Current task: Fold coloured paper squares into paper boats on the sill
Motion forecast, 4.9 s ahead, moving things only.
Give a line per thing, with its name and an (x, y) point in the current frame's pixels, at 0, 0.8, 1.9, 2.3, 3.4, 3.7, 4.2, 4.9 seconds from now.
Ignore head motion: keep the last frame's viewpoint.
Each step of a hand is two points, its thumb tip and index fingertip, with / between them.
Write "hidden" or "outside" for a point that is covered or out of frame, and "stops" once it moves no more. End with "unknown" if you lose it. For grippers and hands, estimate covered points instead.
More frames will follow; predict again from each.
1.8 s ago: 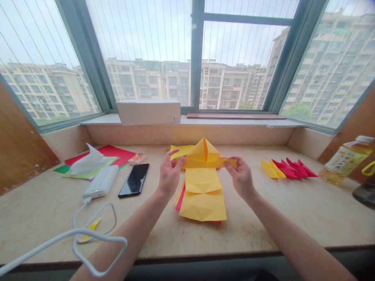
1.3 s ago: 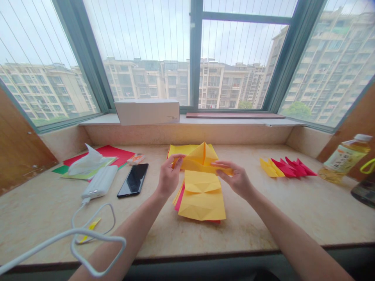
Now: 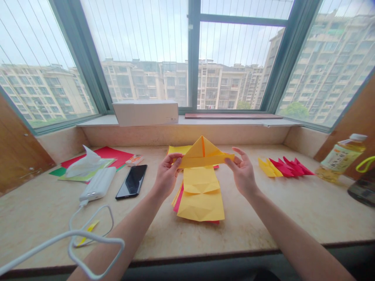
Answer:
yellow paper folded into a boat: (203, 154) (202, 154) (205, 151) (201, 153) (206, 154) (205, 157) (201, 160) (192, 158)
left hand: (183, 160)/(181, 157) (183, 159)/(180, 154) (191, 165)/(193, 162) (187, 162)/(186, 151) (188, 168)/(192, 164) (185, 173)/(190, 176) (198, 171)/(200, 184) (202, 174)/(206, 179)
right hand: (227, 159)/(232, 150) (227, 159)/(226, 157) (224, 161)/(226, 149) (220, 164)/(221, 153) (228, 160)/(225, 158) (229, 162)/(225, 164) (215, 175)/(209, 168) (206, 183)/(199, 169)

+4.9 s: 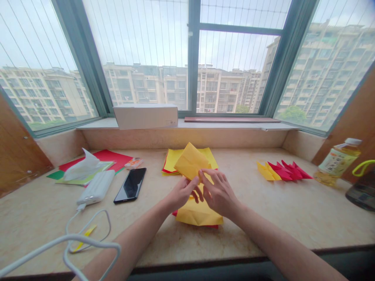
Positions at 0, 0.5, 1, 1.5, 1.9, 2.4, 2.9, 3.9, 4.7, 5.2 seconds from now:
yellow paper folded into a boat: (192, 162) (199, 165) (207, 176) (211, 182) (200, 167) (203, 167) (206, 173) (204, 186) (203, 180) (208, 177)
left hand: (201, 178)/(205, 183) (201, 177)/(197, 186) (203, 183)/(194, 199) (205, 185)/(202, 206) (196, 173)/(205, 184) (195, 172)/(194, 159) (197, 177)/(199, 172) (200, 176)/(199, 177) (194, 170)/(198, 165) unknown
right hand: (205, 187)/(198, 173) (211, 174)/(208, 176) (218, 170)/(209, 178) (221, 166)/(212, 170) (209, 184)/(204, 171) (212, 181)/(207, 170) (217, 175)/(211, 172) (211, 177)/(207, 171) (204, 188)/(199, 179) (205, 186)/(204, 183)

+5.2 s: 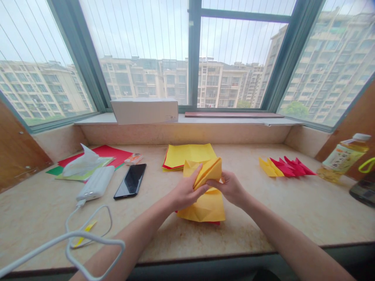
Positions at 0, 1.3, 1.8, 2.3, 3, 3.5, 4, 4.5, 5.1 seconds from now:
yellow paper folded into a boat: (209, 173) (206, 180) (208, 177) (205, 173) (205, 174) (204, 173) (204, 174) (205, 169) (204, 172)
right hand: (207, 182)/(205, 180) (213, 172)/(209, 175) (213, 172)/(208, 171) (204, 181)/(207, 180) (211, 176)/(210, 166) (220, 171)/(210, 168) (211, 176)/(209, 165) (212, 172)/(208, 166) (211, 176)/(208, 176)

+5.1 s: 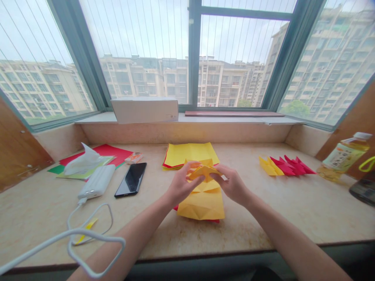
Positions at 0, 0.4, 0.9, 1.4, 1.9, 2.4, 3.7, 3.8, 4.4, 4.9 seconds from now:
yellow paper folded into a boat: (204, 171) (206, 176) (209, 176) (215, 171) (217, 173) (216, 178) (210, 184) (210, 185) (207, 183) (210, 188)
left hand: (206, 178)/(203, 168) (203, 178)/(203, 171) (201, 173)/(198, 170) (204, 178)/(196, 179) (206, 189)/(207, 169) (214, 195)/(221, 184) (212, 189)/(207, 195) (213, 191)/(207, 196) (213, 187)/(213, 192) (213, 193)/(211, 198)
right hand: (211, 174)/(208, 174) (209, 177)/(207, 176) (217, 168)/(211, 168) (237, 157)/(225, 158) (237, 160)/(229, 161) (231, 168)/(223, 168) (218, 167)/(212, 171) (217, 168)/(211, 172) (223, 164)/(219, 181) (225, 163)/(219, 181)

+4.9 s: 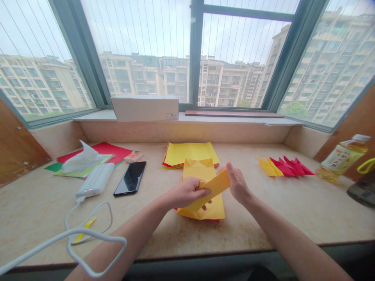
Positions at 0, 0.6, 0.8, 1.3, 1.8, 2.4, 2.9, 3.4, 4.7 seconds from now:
yellow paper folded into a boat: (211, 188) (205, 176) (206, 175) (208, 171) (205, 169) (201, 183) (197, 184) (201, 170) (207, 184)
left hand: (214, 193)/(212, 197) (207, 176)/(210, 185) (207, 174)/(208, 186) (208, 173)/(206, 189) (204, 169)/(205, 185) (198, 166)/(202, 163) (198, 167)/(197, 168) (187, 162)/(188, 160) (204, 191)/(204, 192)
right hand: (227, 163)/(219, 181) (213, 171)/(215, 186) (212, 171)/(216, 188) (206, 180)/(214, 196) (199, 190)/(208, 206) (207, 175)/(207, 177) (214, 167)/(210, 159) (218, 165)/(220, 156) (209, 182)/(209, 184)

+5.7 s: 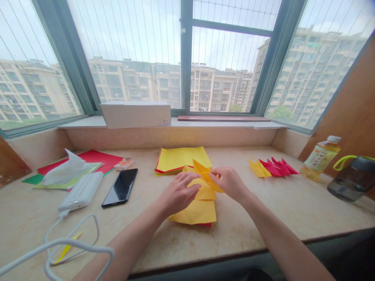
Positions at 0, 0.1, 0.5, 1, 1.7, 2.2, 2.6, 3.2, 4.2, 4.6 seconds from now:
yellow paper folded into a boat: (207, 176) (209, 175) (212, 175) (221, 156) (239, 143) (238, 144) (240, 143) (244, 144) stops
right hand: (211, 175)/(209, 178) (212, 174)/(210, 177) (217, 185)/(215, 175) (229, 166)/(224, 165) (246, 148)/(247, 144) (246, 143)/(245, 145) (246, 142)/(247, 139) (216, 162)/(216, 165) (212, 168)/(210, 165) (211, 171)/(207, 168)

